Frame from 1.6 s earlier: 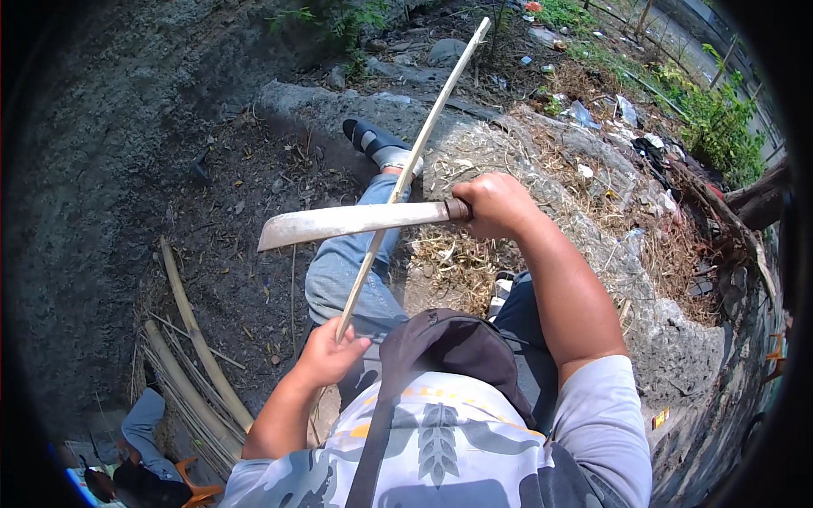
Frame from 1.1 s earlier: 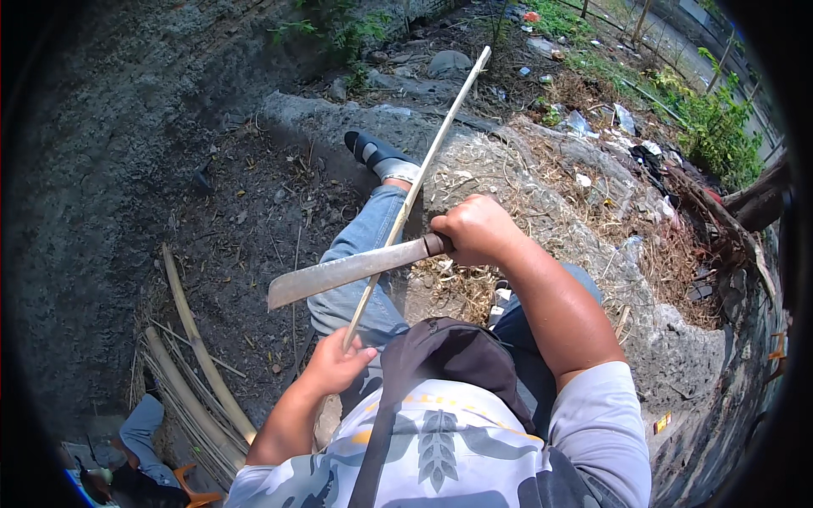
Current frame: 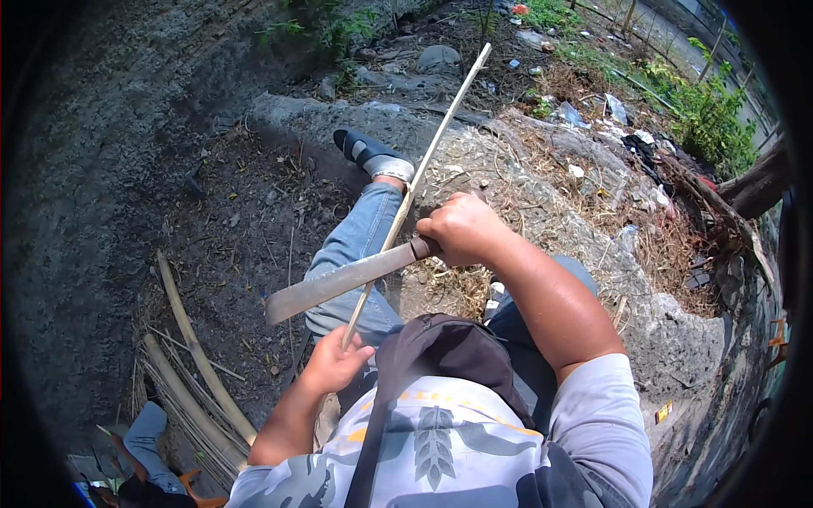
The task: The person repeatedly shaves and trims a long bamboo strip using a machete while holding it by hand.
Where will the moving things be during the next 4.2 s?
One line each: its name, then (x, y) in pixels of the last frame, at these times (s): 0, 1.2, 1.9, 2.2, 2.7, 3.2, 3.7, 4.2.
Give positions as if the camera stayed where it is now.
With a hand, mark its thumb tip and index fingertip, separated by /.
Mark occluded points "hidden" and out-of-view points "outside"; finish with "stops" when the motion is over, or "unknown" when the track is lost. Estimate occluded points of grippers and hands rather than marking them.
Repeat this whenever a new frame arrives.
machete with brown handle: (363, 269) (373, 223) (451, 88) (372, 231) (368, 221) (382, 196) (398, 171) (383, 202)
long pale bamboo strip: (410, 194) (390, 194) (379, 187) (380, 194) (390, 194) (401, 204) stops
left hand: (371, 352)/(358, 346) (362, 352)/(347, 347) (339, 354)/(325, 353) (346, 349)/(330, 348) (353, 350)/(339, 349) (341, 347)/(342, 351) (335, 352)/(332, 363) (334, 352)/(336, 363)
right hand: (444, 243)/(442, 235) (454, 225)/(451, 215) (484, 167)/(491, 163) (452, 219)/(451, 207) (450, 223)/(448, 213) (465, 217)/(459, 207) (477, 203)/(471, 194) (468, 212)/(464, 207)

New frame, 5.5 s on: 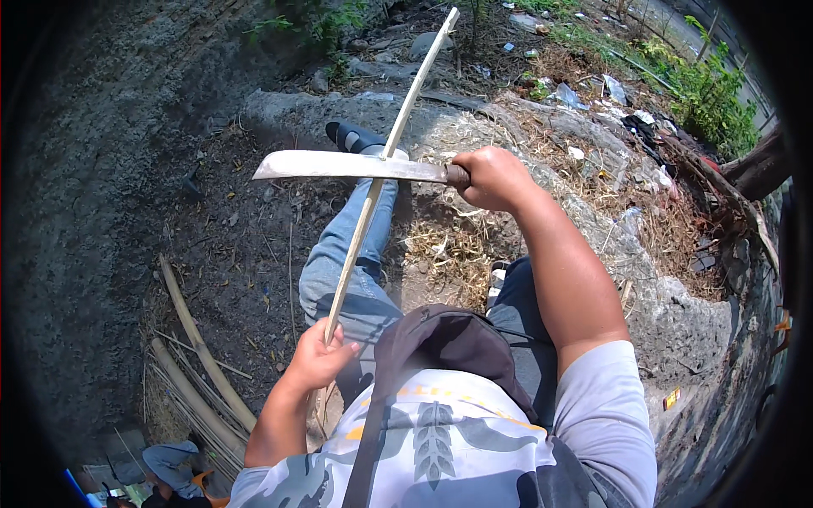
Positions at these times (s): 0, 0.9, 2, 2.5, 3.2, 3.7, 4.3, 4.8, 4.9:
machete with brown handle: (375, 166) (372, 170) (380, 156) (394, 152) (427, 131) (383, 178) (406, 144) (449, 104) (441, 102)
long pale bamboo strip: (380, 174) (382, 180) (364, 190) (380, 192) (388, 202) (383, 189) (383, 190) (375, 207) (375, 201)
left hand: (360, 348)/(343, 339) (361, 357)/(344, 349) (348, 351)/(335, 349) (354, 359)/(339, 354) (334, 367)/(317, 364) (334, 354)/(322, 355) (335, 369)/(315, 362) (318, 382)/(297, 375) (322, 382)/(301, 375)
right hand: (469, 191)/(461, 180) (459, 194)/(457, 180) (451, 191)/(460, 180) (455, 184)/(468, 173) (490, 171)/(504, 166) (464, 188)/(469, 179) (489, 175)/(489, 167) (502, 157)/(506, 150) (497, 159)/(501, 152)

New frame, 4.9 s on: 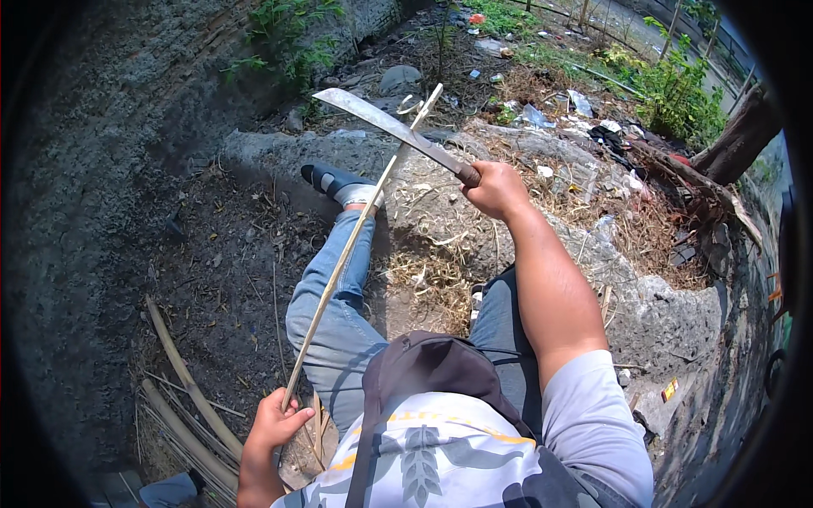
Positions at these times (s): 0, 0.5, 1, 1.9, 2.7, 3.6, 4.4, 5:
machete with brown handle: (412, 136) (380, 173) (403, 145) (409, 143) (396, 151) (415, 156) (383, 208) (405, 169)
long pale bamboo strip: (354, 235) (350, 248) (341, 280) (350, 314) (337, 258) (349, 242) (361, 247) (361, 237)
left hand: (315, 411)/(294, 406) (293, 429)/(272, 420) (305, 419)/(295, 407) (313, 376)/(300, 369) (288, 405)/(286, 421) (300, 391)/(303, 407) (304, 382)/(302, 396) (305, 380)/(303, 392)
right hand: (467, 186)/(471, 179) (460, 200)/(460, 190) (454, 193)/(464, 184) (455, 197)/(466, 189) (456, 202)/(463, 189) (471, 201)/(480, 192) (465, 218)/(464, 210) (475, 204)/(476, 195)

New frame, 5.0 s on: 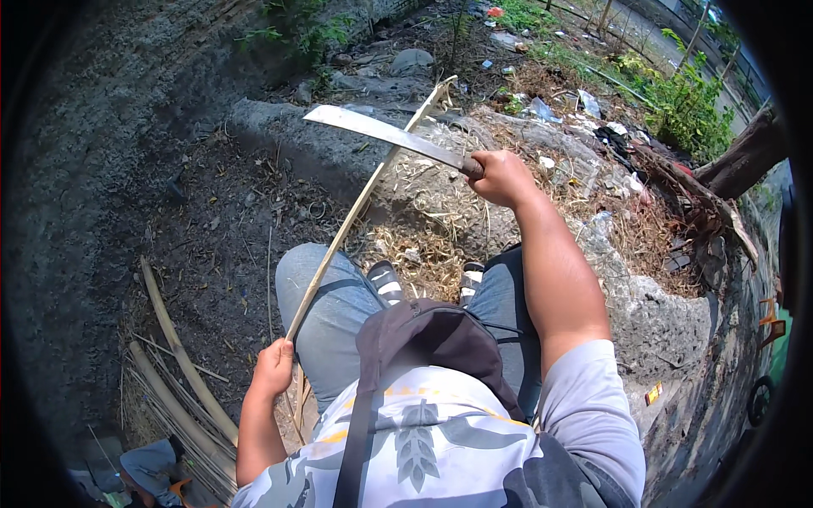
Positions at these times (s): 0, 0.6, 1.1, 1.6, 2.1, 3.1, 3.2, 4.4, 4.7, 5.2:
machete with brown handle: (409, 140) (419, 130) (393, 138) (356, 224) (441, 101) (503, 134) (503, 132) (371, 169) (363, 187) (348, 231)
long pale bamboo strip: (360, 203) (352, 210) (341, 210) (342, 207) (348, 210) (348, 197) (350, 196) (348, 199) (339, 198) (349, 200)
left hand: (291, 341)/(289, 355) (288, 341)/(292, 358) (287, 339)/(292, 359) (285, 336)/(289, 357) (290, 329)/(293, 351) (291, 331)/(294, 350) (290, 331)/(293, 350) (289, 330)/(293, 349) stops
right hand: (473, 179)/(476, 171) (472, 181)/(474, 170) (453, 179)/(454, 173) (434, 213)/(435, 205) (476, 170)/(480, 165) (495, 173)/(501, 176) (495, 172)/(501, 175) (441, 196)/(442, 185) (440, 193)/(439, 188) (420, 220)/(422, 211)

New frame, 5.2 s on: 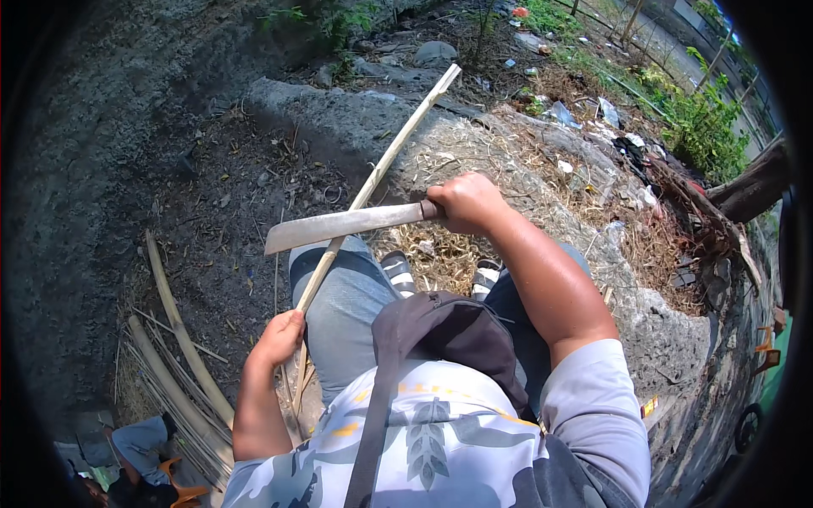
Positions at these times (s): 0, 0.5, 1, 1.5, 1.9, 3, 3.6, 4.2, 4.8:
machete with brown handle: (367, 218) (370, 202) (413, 132) (395, 140) (426, 108) (361, 213) (526, 89) (471, 73) (433, 96)
long pale bamboo strip: (368, 187) (359, 187) (372, 192) (363, 174) (359, 188) (371, 169) (382, 192) (376, 188) (360, 203)
left hand: (300, 310)/(301, 333) (299, 311)/(300, 335) (308, 319)/(311, 340) (302, 313)/(307, 336) (286, 324)/(291, 347) (297, 326)/(302, 347) (296, 350)/(299, 369) (296, 347)/(301, 369) (293, 361)/(299, 384)
right hand: (441, 212)/(444, 204) (447, 208)/(447, 201) (472, 178)/(471, 168) (471, 176)/(468, 167) (478, 166)/(477, 159) (446, 193)/(448, 183) (503, 135)/(513, 144) (474, 144)/(483, 145) (488, 150)/(492, 145)

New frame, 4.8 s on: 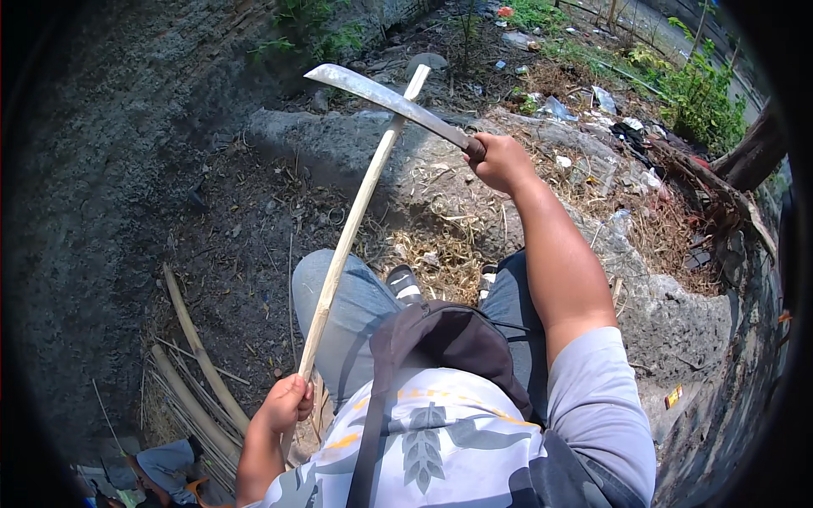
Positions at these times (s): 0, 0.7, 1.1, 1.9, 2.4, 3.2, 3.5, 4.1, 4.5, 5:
machete with brown handle: (412, 110) (387, 187) (369, 205) (381, 178) (396, 170) (391, 156) (372, 219) (382, 215) (428, 146) (388, 186)
long pale bamboo strip: (353, 222) (346, 252) (356, 231) (362, 227) (367, 226) (370, 213) (367, 211) (373, 221) (376, 220) (378, 210)
left hand: (300, 375)/(308, 396) (309, 365)/(318, 376) (315, 364)/(316, 375) (313, 356)/(310, 367) (315, 346)/(309, 358) (316, 340)/(310, 352) (313, 339)/(307, 352) (313, 334)/(304, 346) stops
right hand: (472, 156)/(476, 150) (450, 204)/(455, 194) (441, 206)/(438, 197) (455, 202)/(446, 190) (466, 193)/(459, 185) (461, 191)/(459, 184) (447, 203)/(446, 194) (458, 210)/(451, 205) (479, 179)/(482, 172) (453, 209)/(453, 196)

